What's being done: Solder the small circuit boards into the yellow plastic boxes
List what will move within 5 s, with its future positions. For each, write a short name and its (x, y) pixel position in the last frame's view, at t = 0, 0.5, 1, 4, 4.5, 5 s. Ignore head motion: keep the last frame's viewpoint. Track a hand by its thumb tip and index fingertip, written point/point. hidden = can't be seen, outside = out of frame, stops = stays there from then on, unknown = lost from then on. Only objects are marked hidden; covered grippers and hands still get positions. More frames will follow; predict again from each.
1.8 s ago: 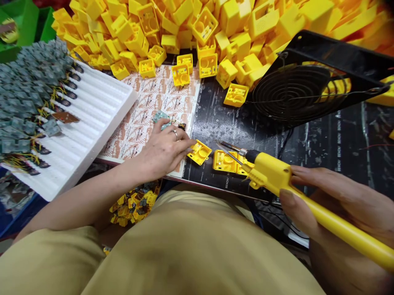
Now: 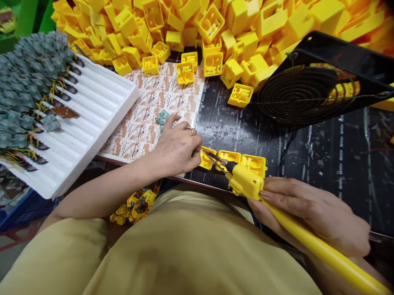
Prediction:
yellow soldering gun: (251, 185) (276, 187) hidden (278, 195) (295, 190) hidden
yellow plastic box: (229, 160) (229, 160) (229, 160) (222, 159) stops
left hand: (196, 151)/(192, 153) (196, 151)/(191, 153) (197, 150)/(191, 152) (209, 160)/(202, 162) (208, 160)/(203, 161) (210, 150)/(206, 153)
right hand: (257, 197)/(257, 201) (267, 200)/(272, 200) unknown

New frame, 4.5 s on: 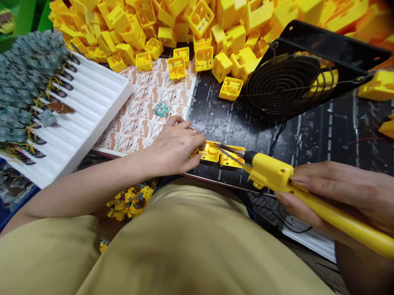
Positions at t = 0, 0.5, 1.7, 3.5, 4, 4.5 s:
yellow soldering gun: (275, 175) hidden (289, 171) (236, 131) (248, 150) (265, 175)
yellow plastic box: (210, 152) (210, 152) (212, 150) (195, 164) stops
yellow plastic box: (232, 157) (232, 157) (232, 157) (210, 143) (213, 142) (214, 141)
small green circuit board with wires: (162, 109) (162, 109) (162, 109) (157, 138) hidden hidden
left hand: (198, 152)/(194, 154) (200, 142)/(197, 146) (203, 140)/(196, 144) (181, 107)/(187, 112) (201, 134)/(203, 136) (198, 140)/(200, 143)

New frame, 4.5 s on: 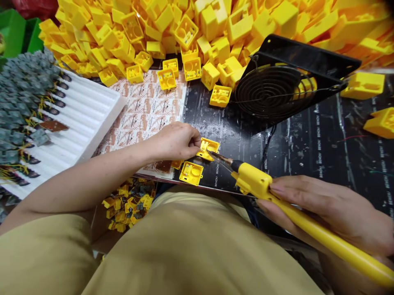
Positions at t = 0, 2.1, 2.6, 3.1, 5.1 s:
yellow soldering gun: (257, 184) hidden hidden (265, 172) hidden
yellow plastic box: (191, 173) (191, 173) (191, 173) (191, 173) (172, 172)
yellow plastic box: (208, 149) (208, 150) (206, 148) (209, 147) (177, 153)
left hand: (192, 149)/(194, 151) (195, 149)/(194, 151) (197, 141)/(196, 144) (200, 140)/(199, 140) (175, 184)/(179, 169)

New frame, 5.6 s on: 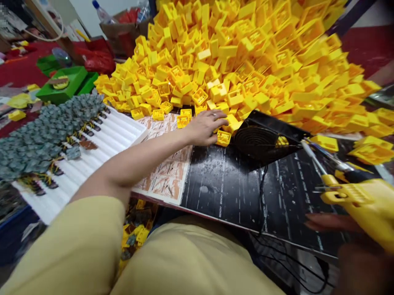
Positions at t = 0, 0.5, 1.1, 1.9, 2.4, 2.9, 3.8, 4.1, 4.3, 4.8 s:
yellow soldering gun: hidden hidden outside outside outside outside (328, 121) (267, 169) (220, 154) (238, 166)
black fan with wire grille: (265, 141) (265, 141) (340, 180) (338, 186) (353, 186) (345, 183) (260, 135) (251, 142) stops
yellow plastic box: (223, 138) (189, 148) hidden hidden hidden hidden hidden hidden hidden hidden
yellow plastic box: hidden hidden (340, 136) (231, 111) hidden hidden hidden hidden hidden hidden
yellow plastic box: hidden hidden hidden hidden hidden hidden (206, 157) (206, 157) (206, 157) (219, 176)
yellow plastic box: hidden hidden hidden hidden hidden hidden (161, 185) (161, 187) (170, 173) (169, 165)
left hand: (216, 136)/(227, 125) (197, 133)/(196, 131) (322, 135)/(318, 137) (243, 128)/(240, 126) (286, 94)/(269, 97) (276, 125)/(277, 123) (189, 131)/(191, 125) (168, 189)/(172, 166) (169, 183)/(172, 165) (196, 199)/(194, 181)

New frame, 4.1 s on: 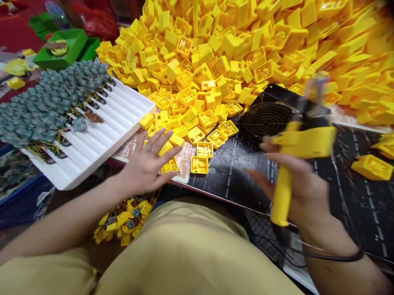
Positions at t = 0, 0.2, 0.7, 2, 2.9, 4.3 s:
yellow soldering gun: (292, 149) (235, 134) (255, 147) (275, 132) (249, 140) (282, 168)
yellow plastic box: (199, 165) (199, 165) (197, 168) (218, 177) stops
yellow plastic box: (204, 149) (204, 149) (204, 149) (203, 155) (213, 154) (213, 154)
yellow plastic box: (217, 138) (217, 138) (231, 157) (236, 183) stops
yellow plastic box: (228, 129) (228, 129) (228, 129) (228, 129) (239, 160) (229, 156)
yellow plastic box: (169, 166) (177, 154) (178, 144) hidden (196, 152) (199, 173)
left hand: (177, 167)/(182, 145) (176, 163)/(180, 145) (204, 179)/(202, 162) (197, 154)/(211, 150) (193, 158)/(196, 155) (197, 136)/(203, 130)
right hand: (252, 168)/(273, 146) (223, 156)/(219, 144) (232, 170)/(230, 155) (235, 160)/(240, 143) (237, 166)/(233, 151) (247, 192)/(257, 174)

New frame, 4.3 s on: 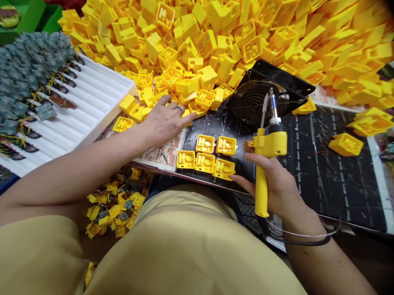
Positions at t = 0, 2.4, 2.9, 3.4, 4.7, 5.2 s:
yellow soldering gun: (266, 150) hidden hidden hidden (221, 154) (229, 167)
small green circuit board with wires: hidden hidden hidden (130, 125) (183, 166) hidden
left hand: (184, 124)/(190, 117) (71, 107)/(83, 96) (58, 108)/(66, 107) (131, 104)/(133, 122) (183, 145)/(194, 148) (180, 155)/(181, 158)

